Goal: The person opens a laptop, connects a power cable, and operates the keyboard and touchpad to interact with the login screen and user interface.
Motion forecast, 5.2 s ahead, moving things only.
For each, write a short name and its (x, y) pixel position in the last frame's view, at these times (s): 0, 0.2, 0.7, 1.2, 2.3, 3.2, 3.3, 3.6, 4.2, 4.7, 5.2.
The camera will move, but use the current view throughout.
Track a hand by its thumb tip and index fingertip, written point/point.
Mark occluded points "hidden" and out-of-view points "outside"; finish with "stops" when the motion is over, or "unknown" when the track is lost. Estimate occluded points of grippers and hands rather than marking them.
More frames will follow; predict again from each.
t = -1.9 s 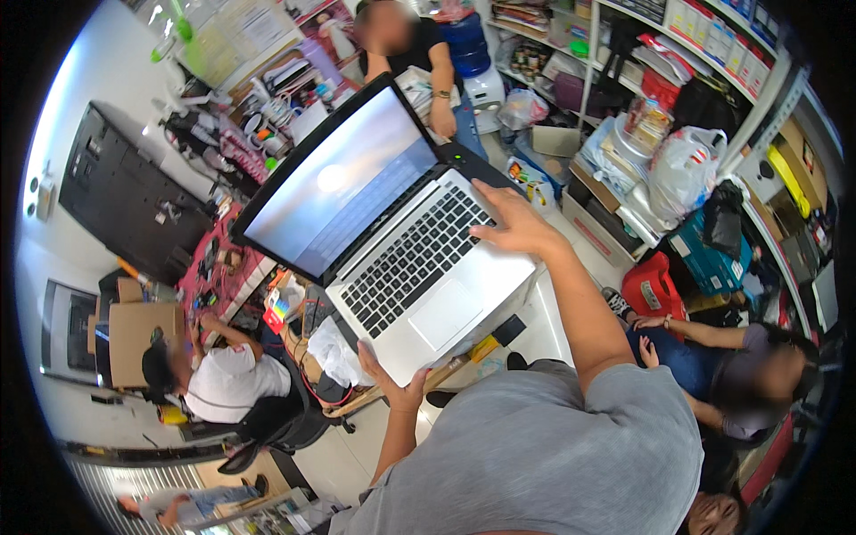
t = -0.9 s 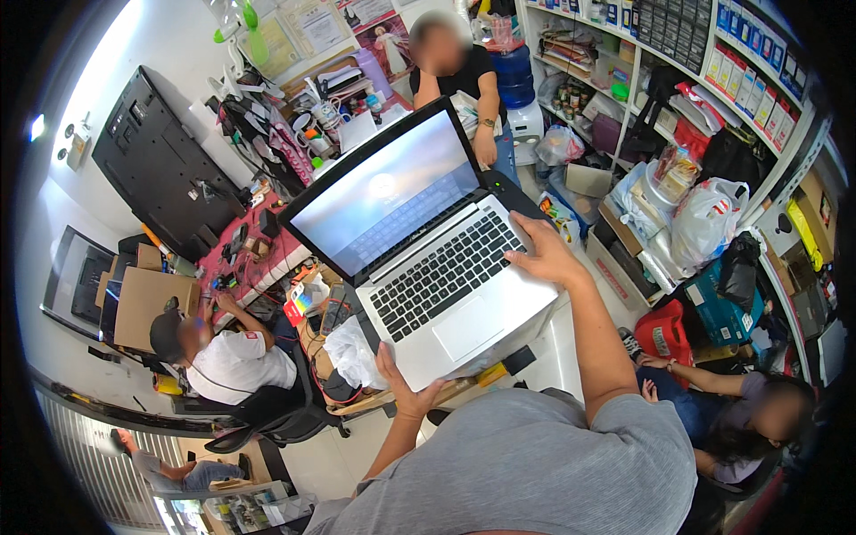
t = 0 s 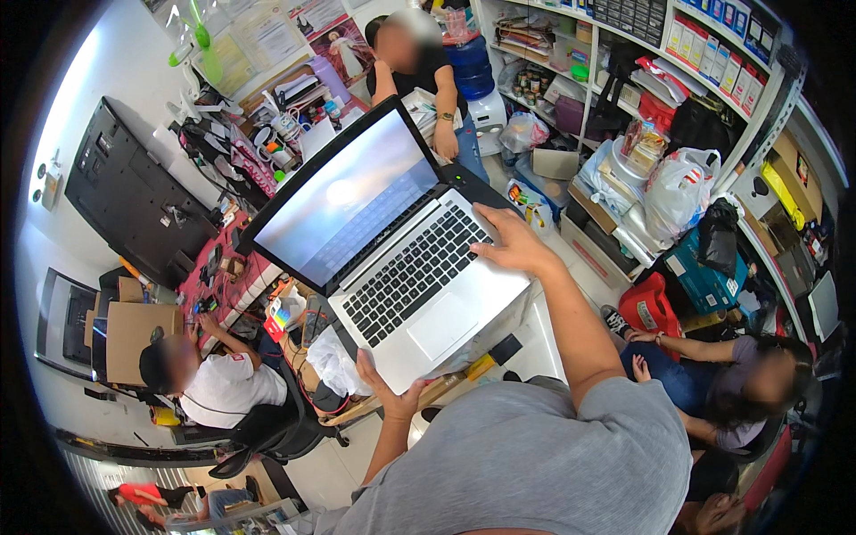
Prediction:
right hand: (476, 249)/(480, 206) (476, 251)/(479, 205) (471, 251)/(476, 206) (467, 252)/(472, 206) (480, 194)/(479, 185) (480, 223)/(485, 192) (480, 231)/(486, 195) (453, 351)/(444, 304) (454, 359)/(447, 318) (450, 361)/(444, 319) (447, 363)/(442, 320)

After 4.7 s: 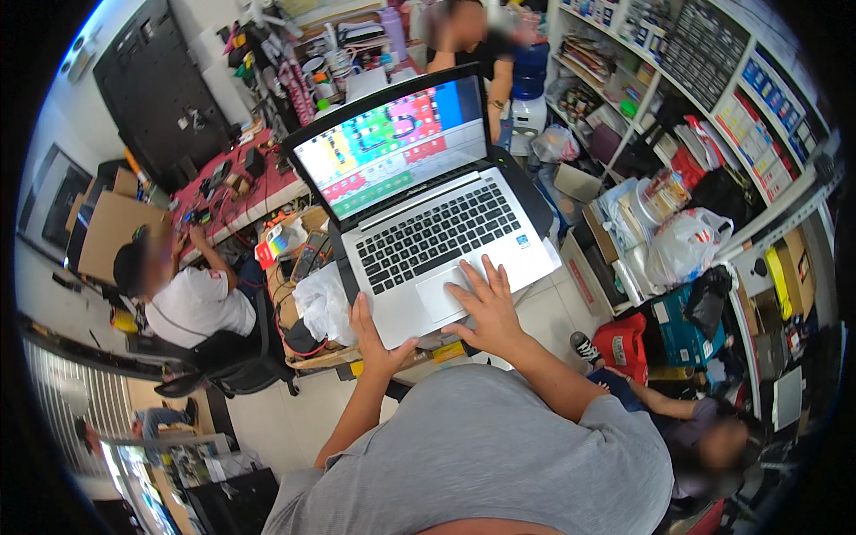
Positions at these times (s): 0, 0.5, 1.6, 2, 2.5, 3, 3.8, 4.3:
right hand: (446, 329)/(451, 287) (442, 331)/(450, 287) (445, 331)/(448, 298) (445, 330)/(448, 298) (447, 330)/(452, 301) (446, 331)/(451, 301) (453, 316)/(460, 287) (648, 230)/(646, 222)

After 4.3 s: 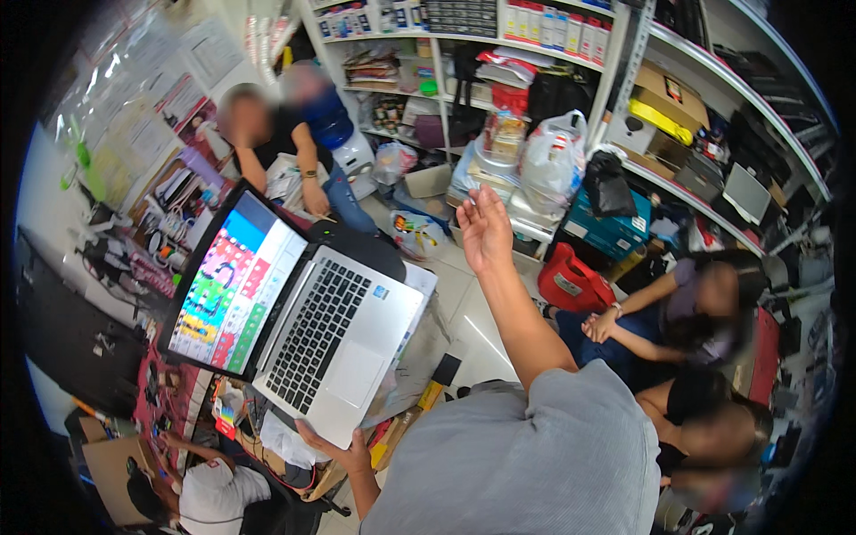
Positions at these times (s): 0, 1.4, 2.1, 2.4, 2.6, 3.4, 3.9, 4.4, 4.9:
right hand: (485, 194)/(483, 186) (478, 201)/(472, 194) (486, 184)/(480, 182) (479, 168)/(467, 167) (576, 139)/(566, 133) (418, 194)/(404, 185) (357, 251)/(351, 246) stops

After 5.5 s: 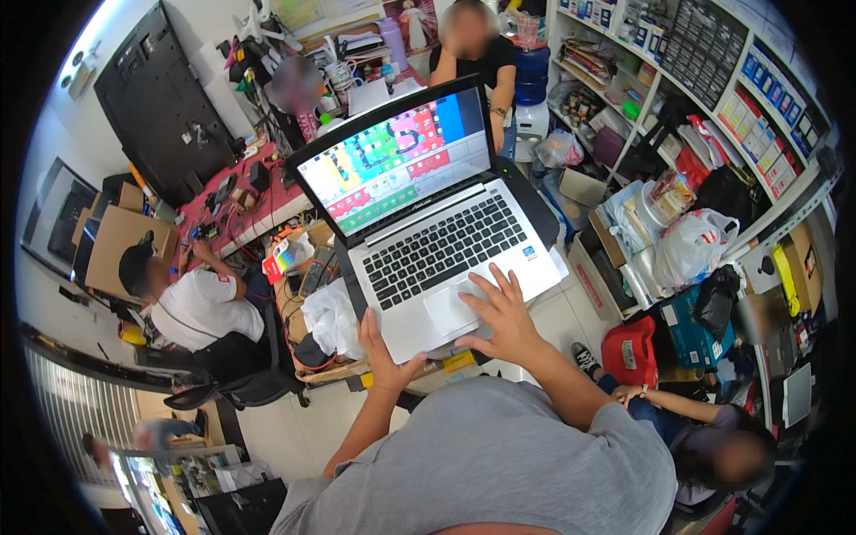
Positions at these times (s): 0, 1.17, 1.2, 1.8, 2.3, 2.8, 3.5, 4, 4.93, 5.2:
right hand: (461, 339)/(466, 293) (465, 336)/(473, 297) (465, 336)/(473, 296) (465, 336)/(474, 294) (465, 337)/(470, 294) (462, 338)/(467, 299) (461, 339)/(464, 310) (461, 339)/(465, 311) (459, 343)/(463, 318) (460, 335)/(469, 305)

